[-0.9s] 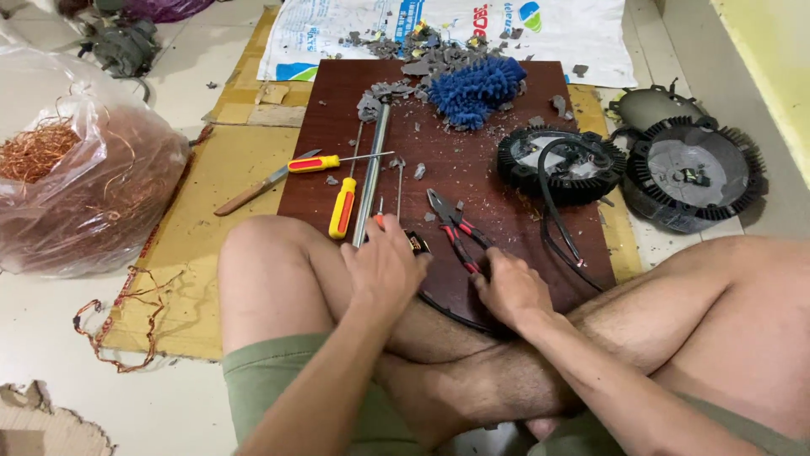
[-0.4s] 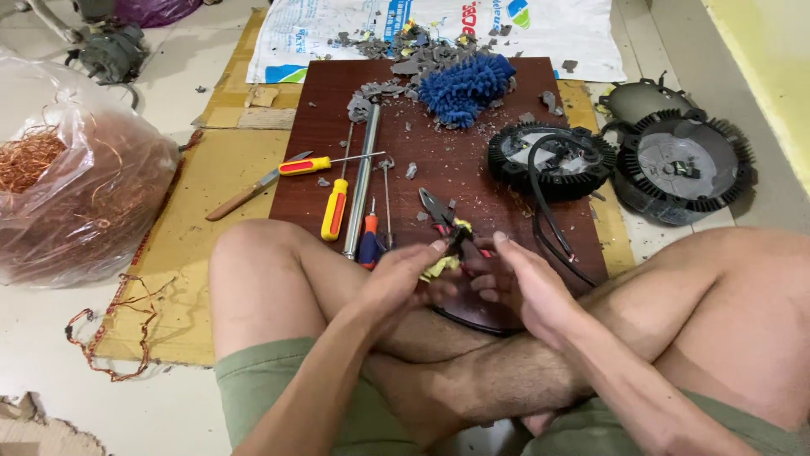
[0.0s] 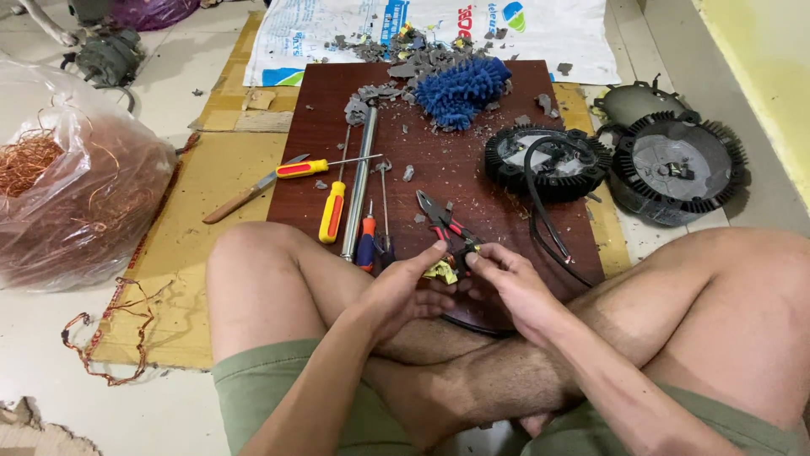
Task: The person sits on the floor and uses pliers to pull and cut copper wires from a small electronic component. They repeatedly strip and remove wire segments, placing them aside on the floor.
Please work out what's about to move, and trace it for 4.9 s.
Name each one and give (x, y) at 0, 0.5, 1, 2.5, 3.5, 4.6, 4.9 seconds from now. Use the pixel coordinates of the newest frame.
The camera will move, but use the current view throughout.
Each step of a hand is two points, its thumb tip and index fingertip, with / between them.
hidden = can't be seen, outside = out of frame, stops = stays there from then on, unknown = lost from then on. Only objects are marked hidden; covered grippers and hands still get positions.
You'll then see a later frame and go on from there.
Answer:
small black transformer with yellow tape: (451, 265) (450, 278) (479, 262) (466, 272) (466, 231) (460, 228) (460, 228)
blue and orange screwdriver: (367, 237) (367, 237) (367, 237) (367, 237) (373, 202) (495, 185) (490, 183)
black-handled long screwdriver: (386, 236) (386, 236) (386, 236) (386, 236) (386, 236) (399, 220) (396, 219)
left hand: (447, 243)/(442, 265) (462, 273)/(451, 271) (440, 261)/(441, 265) (463, 282)/(448, 268) (386, 223)/(379, 234) (437, 236)/(419, 242) (411, 248)/(399, 239)
right hand: (461, 256)/(459, 258) (465, 253)/(462, 273) (493, 241)/(487, 253) (456, 285)/(455, 252) (468, 245)/(465, 212) (484, 207)/(490, 203) (471, 205)/(480, 199)

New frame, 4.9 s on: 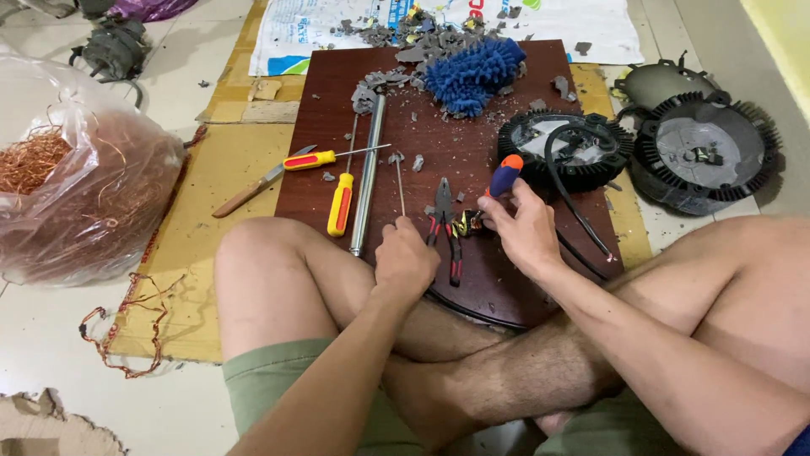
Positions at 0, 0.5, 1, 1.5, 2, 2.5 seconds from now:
blue and orange screwdriver: (501, 181) (506, 179) (499, 185) (488, 190) (497, 181) (485, 192)
long silver metal tube: (368, 172) (372, 167) (373, 164) (371, 122) (466, 185) (446, 187)
yellow and red screwdriver with shorter handle: (325, 157) (325, 157) (322, 151) (310, 144) stops
left hand: (420, 243)/(408, 233) (367, 221)/(354, 218) (387, 187)/(387, 208) (403, 142)/(405, 167) (468, 245)/(431, 227) (455, 239)/(428, 260)
right hand: (482, 200)/(491, 193) (486, 196)/(495, 191) (480, 204)/(493, 195) (473, 213)/(487, 199) (475, 207)/(490, 173) (473, 213)/(486, 192)

